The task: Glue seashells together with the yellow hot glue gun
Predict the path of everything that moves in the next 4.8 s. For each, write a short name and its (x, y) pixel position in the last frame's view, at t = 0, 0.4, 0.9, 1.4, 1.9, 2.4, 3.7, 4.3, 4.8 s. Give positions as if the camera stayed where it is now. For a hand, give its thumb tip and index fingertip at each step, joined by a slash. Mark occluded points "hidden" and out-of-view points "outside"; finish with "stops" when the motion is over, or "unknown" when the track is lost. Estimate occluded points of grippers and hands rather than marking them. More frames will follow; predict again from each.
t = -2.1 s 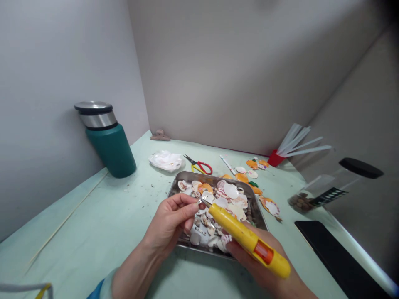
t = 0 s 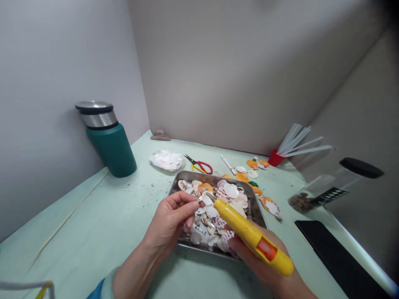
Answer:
yellow hot glue gun: (252, 237) (249, 228) (244, 224) (242, 231) (238, 241) (238, 241) (239, 230) (234, 237) (234, 245)
small white seashell piece: (199, 200) (196, 198) (184, 190) (181, 190) (179, 189) (179, 188) (188, 191) stops
left hand: (200, 202)/(196, 204) (196, 199)/(192, 202) (185, 192)/(184, 192) (180, 191)/(180, 189) (178, 190)/(178, 190) (177, 190)/(177, 190) (187, 194)/(185, 194) stops
right hand: (232, 236)/(231, 238) (233, 232)/(233, 236) (255, 235)/(244, 218) (204, 224)/(203, 224) (201, 209)/(200, 210) (196, 213)/(190, 212) (242, 216)/(238, 219) (227, 224)/(225, 227) (211, 220)/(209, 222)

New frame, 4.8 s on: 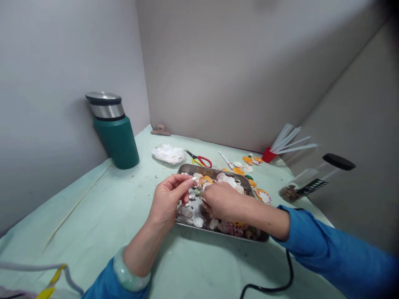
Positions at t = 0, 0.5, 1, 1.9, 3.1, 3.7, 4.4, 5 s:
yellow hot glue gun: (239, 222) (239, 222) (239, 222) (239, 222) (239, 209) (268, 179) (252, 200) (249, 200)
small white seashell piece: (194, 179) (203, 187) (210, 193) (210, 194) (200, 184) (199, 182) (200, 183) (202, 185)
small brown speckled seashell: hidden (221, 185) (216, 191) (214, 190) (203, 182) (201, 184) (203, 185) (205, 187)
left hand: (194, 180)/(192, 180) (203, 188)/(199, 190) (211, 195)/(205, 196) (212, 197)/(206, 194) (203, 185)/(198, 182) (199, 182)/(201, 182) (199, 182)/(201, 183) (202, 185)/(203, 184)
right hand: (213, 206)/(211, 207) (224, 188)/(224, 186) (221, 193)/(223, 194) (218, 195)/(219, 197) (246, 213)/(245, 207) (269, 193)/(264, 195) (247, 215)/(239, 225) (241, 215)/(226, 214)

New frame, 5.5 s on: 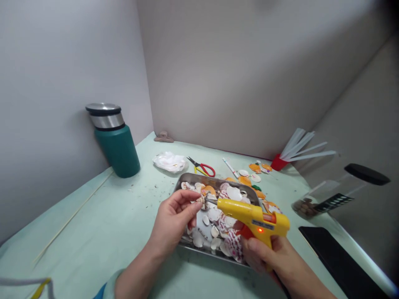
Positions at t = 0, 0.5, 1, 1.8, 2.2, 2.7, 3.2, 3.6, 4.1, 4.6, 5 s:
yellow hot glue gun: (256, 219) (258, 220) (257, 220) (256, 220) (256, 219) (256, 221) (254, 224) (251, 229) stops
right hand: (247, 236)/(235, 234) (249, 237)/(243, 244) unknown

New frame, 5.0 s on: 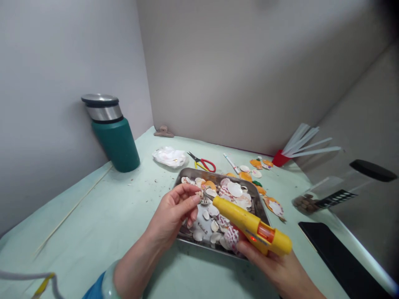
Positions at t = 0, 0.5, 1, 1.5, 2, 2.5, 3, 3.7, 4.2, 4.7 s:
left hand: (203, 196)/(199, 194) (202, 195)/(199, 195) (202, 194)/(200, 196) (204, 197)/(200, 199) (202, 194)/(199, 196) (202, 194)/(198, 196) (204, 197)/(200, 199) (198, 188)/(194, 195) stops
right hand: (236, 240)/(231, 226) (235, 240)/(230, 226) (237, 241)/(229, 224) (234, 239)/(231, 225) (235, 238)/(232, 224) (235, 239)/(231, 226) (236, 238)/(233, 226) (237, 243)/(236, 240) (236, 241)/(231, 229) (236, 241)/(231, 231)

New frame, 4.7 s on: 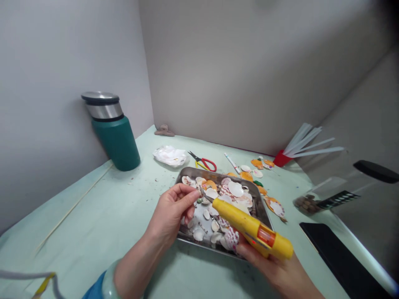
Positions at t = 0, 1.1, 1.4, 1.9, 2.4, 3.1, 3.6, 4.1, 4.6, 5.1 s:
yellow hot glue gun: (252, 229) (254, 229) (254, 228) (256, 228) (253, 227) (253, 228) (251, 226) (252, 205) (242, 203) (242, 203)
small white seashell piece: (199, 191) (199, 191) (199, 191) (197, 191) (200, 192) (199, 194) (199, 195) (209, 202) (215, 210) (216, 210)
small brown speckled seashell: (202, 193) (202, 193) (202, 193) (199, 192) (203, 195) (202, 193) (202, 194) (212, 202) (217, 210) (218, 211)
left hand: (201, 190)/(195, 195) (201, 191)/(195, 196) (201, 191)/(195, 196) (198, 189)/(194, 194) (201, 192)/(197, 193) (202, 196)/(196, 193) (202, 198)/(196, 192) (211, 203)/(206, 202) (216, 212)/(210, 210) (216, 212)/(210, 210)
right hand: (236, 242)/(231, 231) (237, 241)/(234, 229) (238, 240)/(235, 229) (238, 240)/(237, 230) (237, 239)/(233, 225) (237, 240)/(233, 229) (236, 239)/(233, 227) (233, 219)/(232, 219) (223, 213)/(225, 213) (224, 213)/(226, 213)

